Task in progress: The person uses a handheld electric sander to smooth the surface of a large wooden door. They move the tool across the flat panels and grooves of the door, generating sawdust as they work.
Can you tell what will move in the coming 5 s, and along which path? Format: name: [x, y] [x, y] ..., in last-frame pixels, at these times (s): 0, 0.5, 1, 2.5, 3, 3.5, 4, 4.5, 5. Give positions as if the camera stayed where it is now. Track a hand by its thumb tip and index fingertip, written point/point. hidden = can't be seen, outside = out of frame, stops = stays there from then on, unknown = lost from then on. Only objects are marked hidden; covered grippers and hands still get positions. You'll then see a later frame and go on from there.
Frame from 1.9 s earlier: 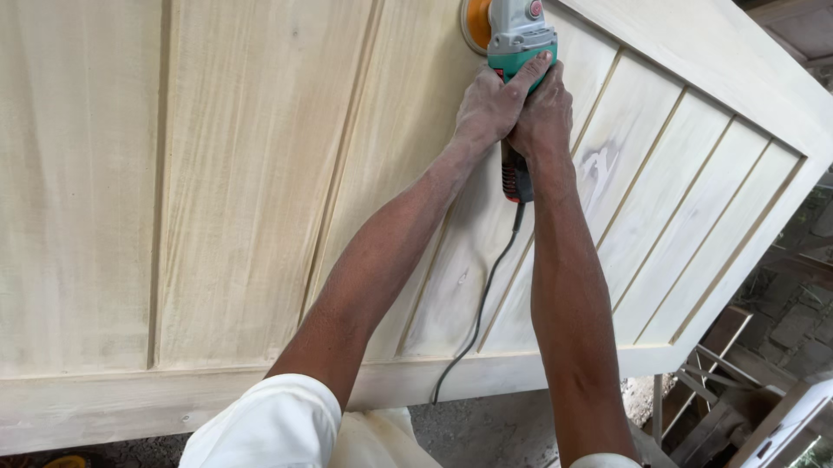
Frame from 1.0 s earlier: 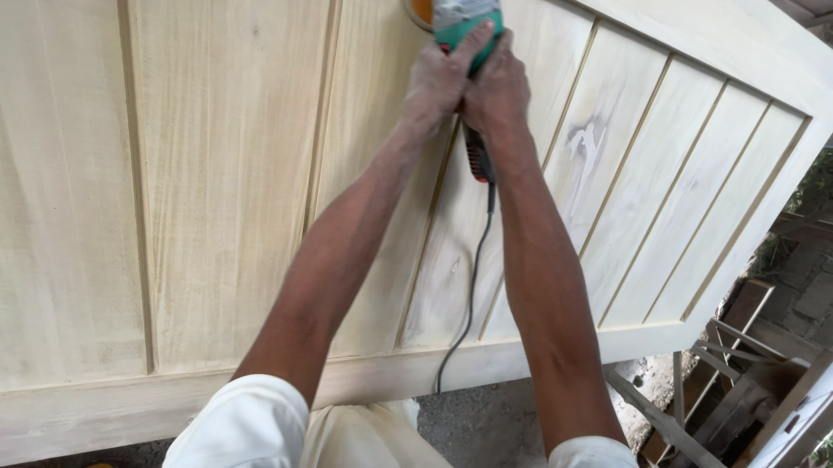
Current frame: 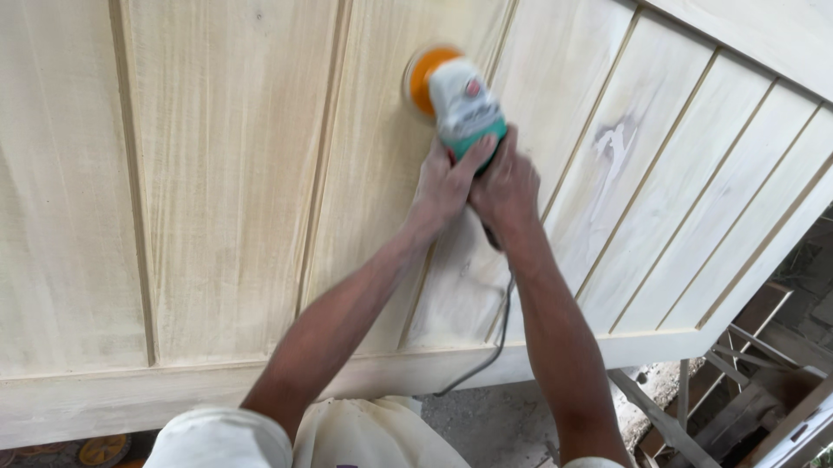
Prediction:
green corded disc sander: [472, 135] [515, 76] [505, 98] [388, 347] [381, 337] [373, 346] [399, 296] [478, 225] [530, 121]
left hand: [486, 142]/[473, 126] [535, 82]/[518, 81] [522, 110]/[506, 110] [392, 370]/[388, 341] [385, 362]/[382, 333] [378, 368]/[374, 338] [404, 320]/[394, 288] [492, 249]/[463, 213] [549, 132]/[514, 127]
right hand: [466, 152]/[501, 130] [501, 100]/[542, 80] [489, 120]/[526, 104] [387, 365]/[405, 341] [374, 349]/[399, 333] [370, 360]/[390, 342] [387, 308]/[419, 290] [464, 234]/[495, 220] [505, 144]/[546, 120]

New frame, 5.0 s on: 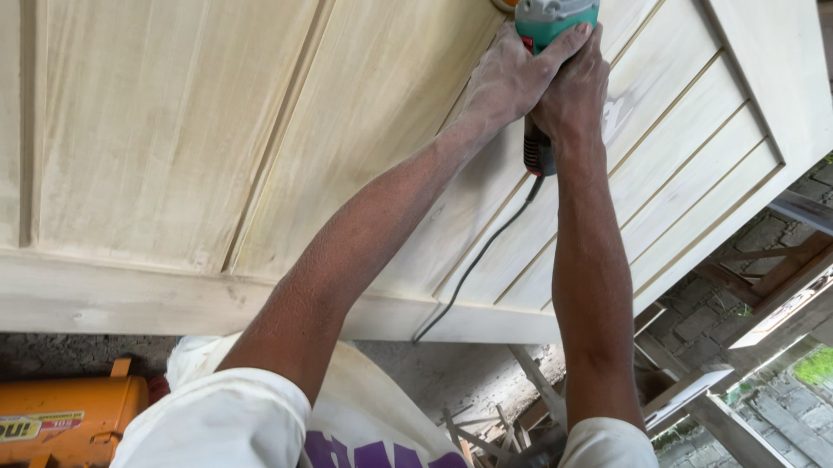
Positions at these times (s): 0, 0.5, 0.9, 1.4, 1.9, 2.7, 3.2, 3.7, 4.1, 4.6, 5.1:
green corded disc sander: [554, 29] [588, 42] [462, 128] [334, 260] [352, 268] [483, 129] outside [529, 74] [390, 171] [326, 266] [334, 272]
left hand: [578, 36]/[531, 41] outside [469, 147]/[449, 114] [341, 282]/[341, 255] [360, 285]/[361, 262] [498, 143]/[475, 123] outside/[528, 3] [556, 7]/[539, 27] [400, 191]/[395, 165] [333, 279]/[334, 257] [345, 290]/[349, 271]
right hand: [521, 50]/[570, 33] outside [443, 144]/[497, 111] [338, 279]/[354, 250] [352, 288]/[368, 257] [464, 140]/[507, 121] [529, 21]/outside [514, 32]/[550, 21] [383, 202]/[426, 161] [336, 283]/[350, 259] [350, 294]/[358, 264]

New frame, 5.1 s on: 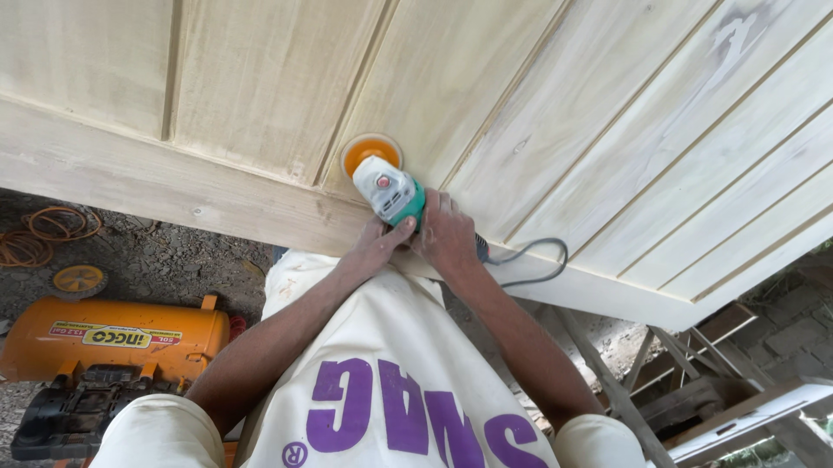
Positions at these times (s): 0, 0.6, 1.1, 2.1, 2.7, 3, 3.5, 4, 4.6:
green corded disc sander: [402, 204] [523, 74] outside [494, 70] [442, 133] [415, 166] [403, 164] [409, 176] [497, 61]
left hand: [412, 221]/[414, 210] [537, 79]/[521, 64] outside [500, 79]/[488, 70] [442, 148]/[439, 136] [427, 172]/[429, 155] [410, 177]/[416, 166] [415, 188]/[422, 173] [511, 70]/[496, 61]
right hand: [415, 229]/[427, 196] [511, 96]/[548, 71] outside [472, 87]/[519, 60] [434, 155]/[457, 127] [423, 189]/[438, 148] [410, 190]/[424, 157] [418, 203]/[431, 168] [501, 78]/[523, 62]

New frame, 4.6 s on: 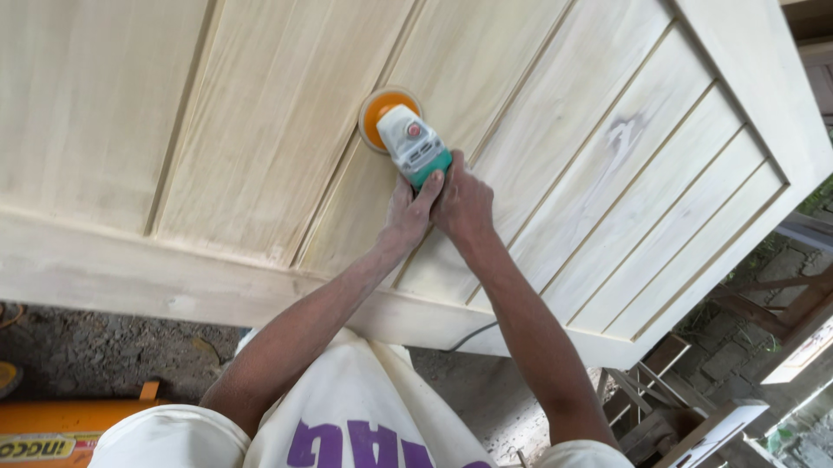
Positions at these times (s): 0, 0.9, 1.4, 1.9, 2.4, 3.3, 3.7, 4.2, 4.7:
green corded disc sander: [426, 164] outside outside [523, 57] [588, 8] [555, 1] [537, 74] [491, 153] outside
left hand: [437, 175]/[426, 160] outside/[561, 1] outside [545, 52]/[506, 68] [604, 11]/[551, 34] [574, 8]/[529, 35] [551, 83]/[512, 96] [504, 163]/[481, 159] [590, 6]/[549, 27]
right hand: [431, 178]/[449, 163] outside outside [525, 66]/[543, 68] [578, 18]/[589, 34] [558, 16]/[567, 28] [538, 84]/[554, 88] [493, 165]/[519, 150] [561, 12]/[585, 18]

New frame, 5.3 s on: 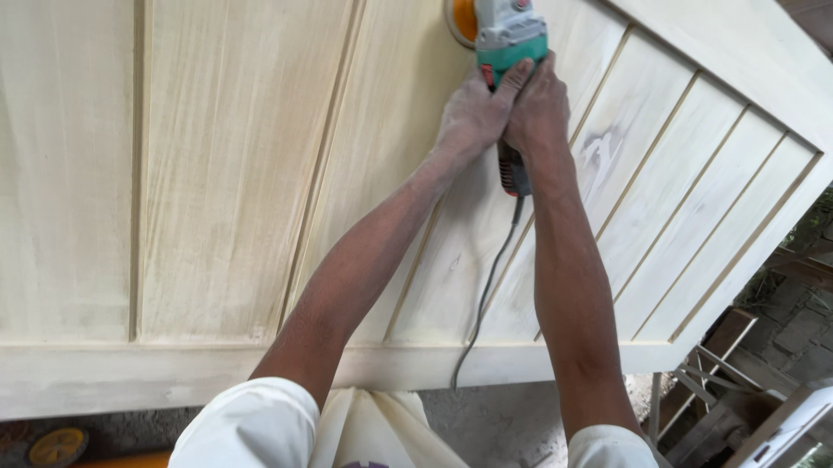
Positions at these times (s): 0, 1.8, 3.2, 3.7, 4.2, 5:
green corded disc sander: [512, 53] [472, 220] [333, 334] [366, 328] [381, 330] [351, 309]
left hand: [521, 67]/[491, 83] [466, 188]/[458, 192] [346, 349]/[350, 331] [375, 347]/[370, 329] [389, 353]/[383, 333] [365, 327]/[363, 313]
right hand: [500, 71]/[529, 66] [479, 173]/[507, 143] [343, 351]/[355, 334] [369, 340]/[386, 325] [380, 341]/[400, 325] [365, 320]/[373, 299]

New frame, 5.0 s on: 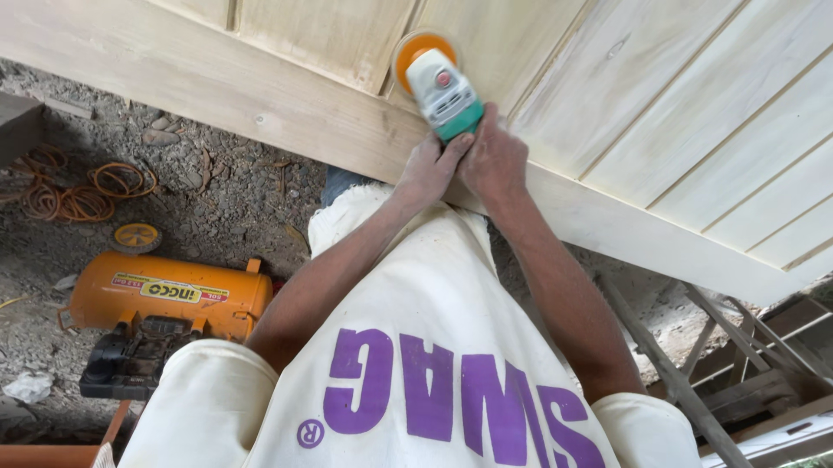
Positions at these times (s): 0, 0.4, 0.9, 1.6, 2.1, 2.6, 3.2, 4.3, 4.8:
green corded disc sander: [456, 116] [446, 116] [439, 108] [435, 109] [438, 111] [478, 126] [511, 105] [592, 215] [620, 248]
left hand: [469, 135]/[460, 135] [459, 135]/[453, 128] [453, 129]/[444, 126] [448, 129]/[443, 124] [451, 134]/[444, 132] [487, 147]/[467, 144] [519, 125]/[484, 124] [528, 286]/[509, 212] [535, 292]/[550, 229]
right hand: [466, 134]/[485, 110] [455, 132]/[475, 112] [442, 132]/[467, 111] [439, 132]/[464, 110] [441, 138]/[467, 116] [472, 141]/[499, 131] [512, 118]/[544, 99] [608, 274]/[565, 189] [614, 295]/[604, 192]

